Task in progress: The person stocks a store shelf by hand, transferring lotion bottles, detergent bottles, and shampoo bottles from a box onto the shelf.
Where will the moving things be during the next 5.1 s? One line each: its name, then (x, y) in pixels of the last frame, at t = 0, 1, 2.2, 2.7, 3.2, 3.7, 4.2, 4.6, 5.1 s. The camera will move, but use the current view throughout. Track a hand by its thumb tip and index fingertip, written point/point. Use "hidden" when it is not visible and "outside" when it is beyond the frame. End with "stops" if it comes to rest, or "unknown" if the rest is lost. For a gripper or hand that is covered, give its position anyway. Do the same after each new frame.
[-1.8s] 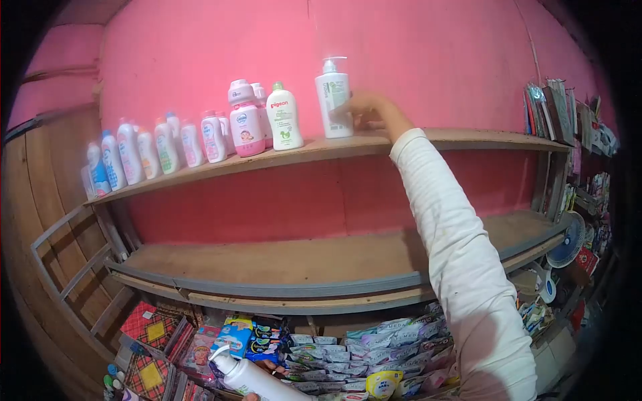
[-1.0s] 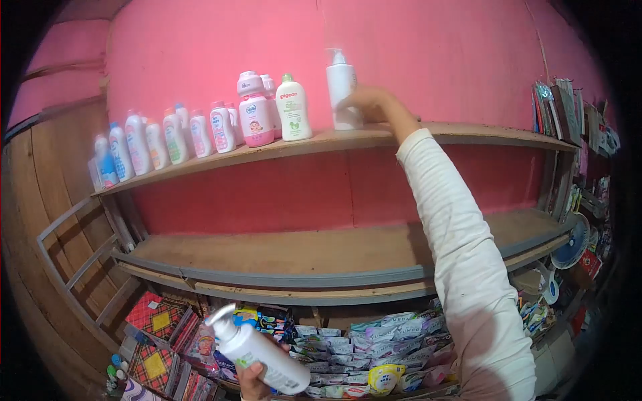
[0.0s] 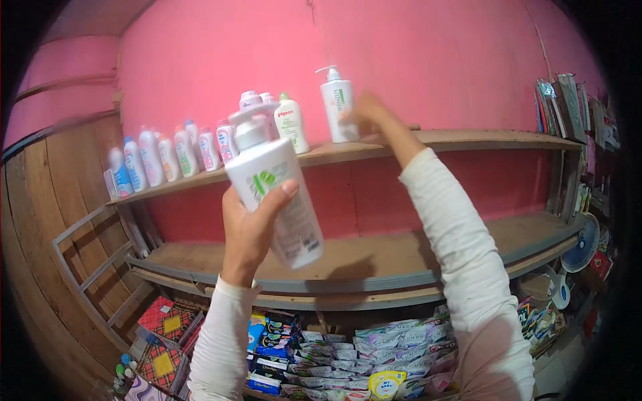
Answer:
white Shinzui pump bottle: (275, 198) (343, 101) (335, 105) (334, 106) (337, 110) (332, 105) stops
left hand: (289, 182)/(284, 176) (362, 97)/(338, 92) (359, 131)/(333, 134) (355, 133)/(333, 132) (359, 136)/(326, 129) (287, 382)/(276, 375) outside unknown
right hand: (336, 127)/(354, 109) (341, 139)/(340, 107) (365, 119)/(362, 121) (359, 125)/(350, 127) (364, 121)/(361, 126) (307, 271)/(284, 215) outside outside unknown

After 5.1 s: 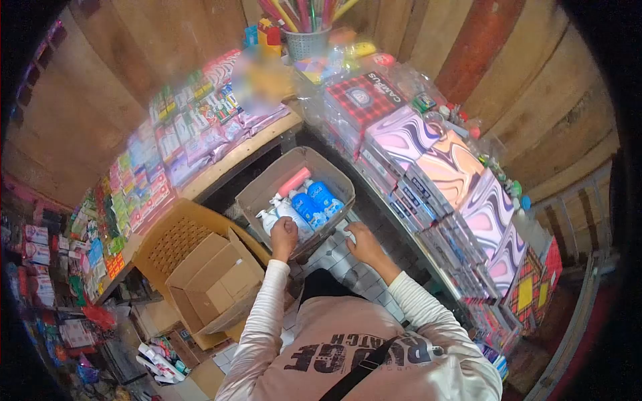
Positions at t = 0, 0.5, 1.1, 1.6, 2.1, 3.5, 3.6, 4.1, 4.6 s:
pink Zen pump bottle: (294, 182) (298, 176) (299, 180) (297, 188) (404, 201) hidden hidden hidden hidden
left hand: (293, 224)/(292, 221) (303, 184)/(297, 176) (304, 179)/(297, 176) (299, 192)/(300, 191) (391, 214)/(401, 205) unknown
right hand: (348, 240)/(347, 231) (327, 219)/(333, 216) (329, 216)/(332, 213) (335, 204)/(336, 200) (390, 228)/(398, 211) unknown

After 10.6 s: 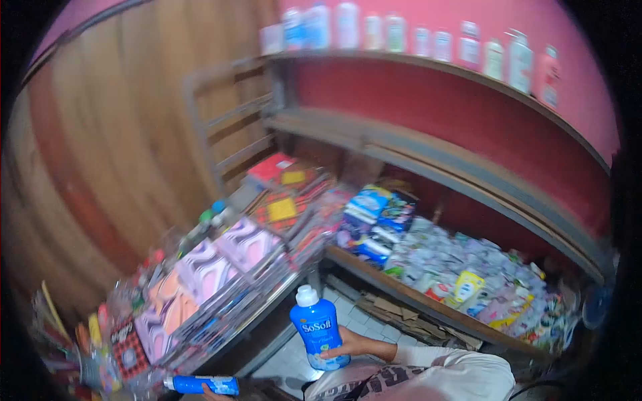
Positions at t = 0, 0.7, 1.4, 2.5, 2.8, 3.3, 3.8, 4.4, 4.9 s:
blue SoSoft detergent bottle: (319, 332) (499, 299) (558, 273) (567, 262) (565, 261) (558, 261) (561, 257) (571, 242) (571, 241)
blue SoSoft detergent bottle: (204, 385) (444, 244) (593, 107) (562, 90) stops
left hand: (203, 383)/(200, 381) (459, 264)/(425, 229) (602, 119)/(587, 95) (575, 102)/(569, 79) (551, 85)/(543, 66) (547, 80)/(540, 71) (555, 93)/(540, 69) (553, 99)/(536, 64) (553, 99)/(535, 65)
right hand: (322, 357)/(312, 341) (494, 314)/(496, 293) (554, 287)/(554, 269) (566, 277)/(562, 259) (564, 277)/(561, 259) (557, 277)/(553, 258) (559, 272)/(556, 253) (568, 260)/(566, 239) (568, 257)/(565, 238)

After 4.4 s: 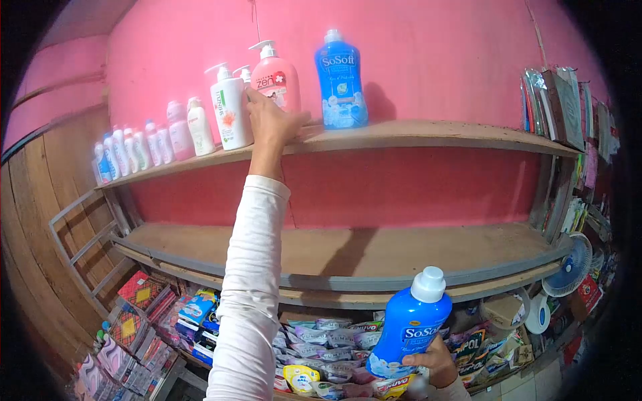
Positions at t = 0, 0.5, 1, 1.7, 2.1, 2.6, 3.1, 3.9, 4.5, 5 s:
blue SoSoft detergent bottle: (410, 328) (408, 325) (439, 271) (410, 56) (336, 70) (330, 78) (336, 77) (346, 77) (238, 108) hidden
blue SoSoft detergent bottle: (340, 83) (340, 83) (340, 81) (339, 81) (313, 74) hidden hidden hidden hidden hidden
left hand: (303, 114)/(247, 88) (301, 115)/(249, 89) (358, 107)/(322, 96) (343, 119)/(328, 106) (347, 121)/(312, 100) (354, 126)/(325, 115) (362, 121)/(322, 110) (368, 126)/(315, 104) (236, 397)/(222, 387) outside
right hand: (401, 363)/(403, 320) (399, 358)/(400, 318) (435, 310)/(443, 263) (405, 59)/(403, 53) (331, 72)/(339, 68) (328, 87)/(339, 79) (372, 77)/(375, 85) (388, 117)/(387, 107) outside/(203, 372) outside

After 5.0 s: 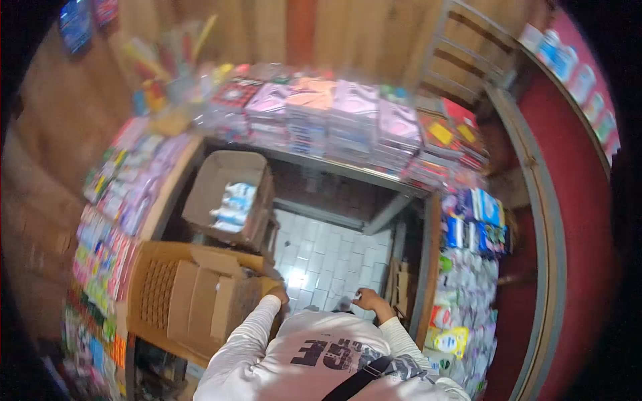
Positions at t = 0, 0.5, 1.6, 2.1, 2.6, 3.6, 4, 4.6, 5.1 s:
white and blue Yumeda pump bottle: (233, 214) (233, 214) (233, 212) (229, 193) (241, 148) (314, 137) (412, 203) (508, 359) outside
white and blue Yumeda pump bottle: (237, 203) (237, 203) (237, 203) (233, 202) (230, 201) (225, 200) (307, 175) (478, 324) (502, 350)
left hand: (284, 300)/(282, 298) (278, 300)/(270, 298) (241, 206)/(231, 223) (234, 189)/(228, 196) (217, 188)/(217, 196) (222, 194)/(227, 193) (305, 181)/(318, 179) (475, 319)/(486, 342) (496, 340)/(504, 367)
right hand: (352, 302)/(358, 294) (363, 262)/(368, 257) (285, 177)/(287, 173) (256, 169)/(256, 168) (244, 138)/(236, 155) (312, 138)/(310, 137) (405, 202)/(417, 195) (495, 344)/(509, 365) (499, 389)/outside

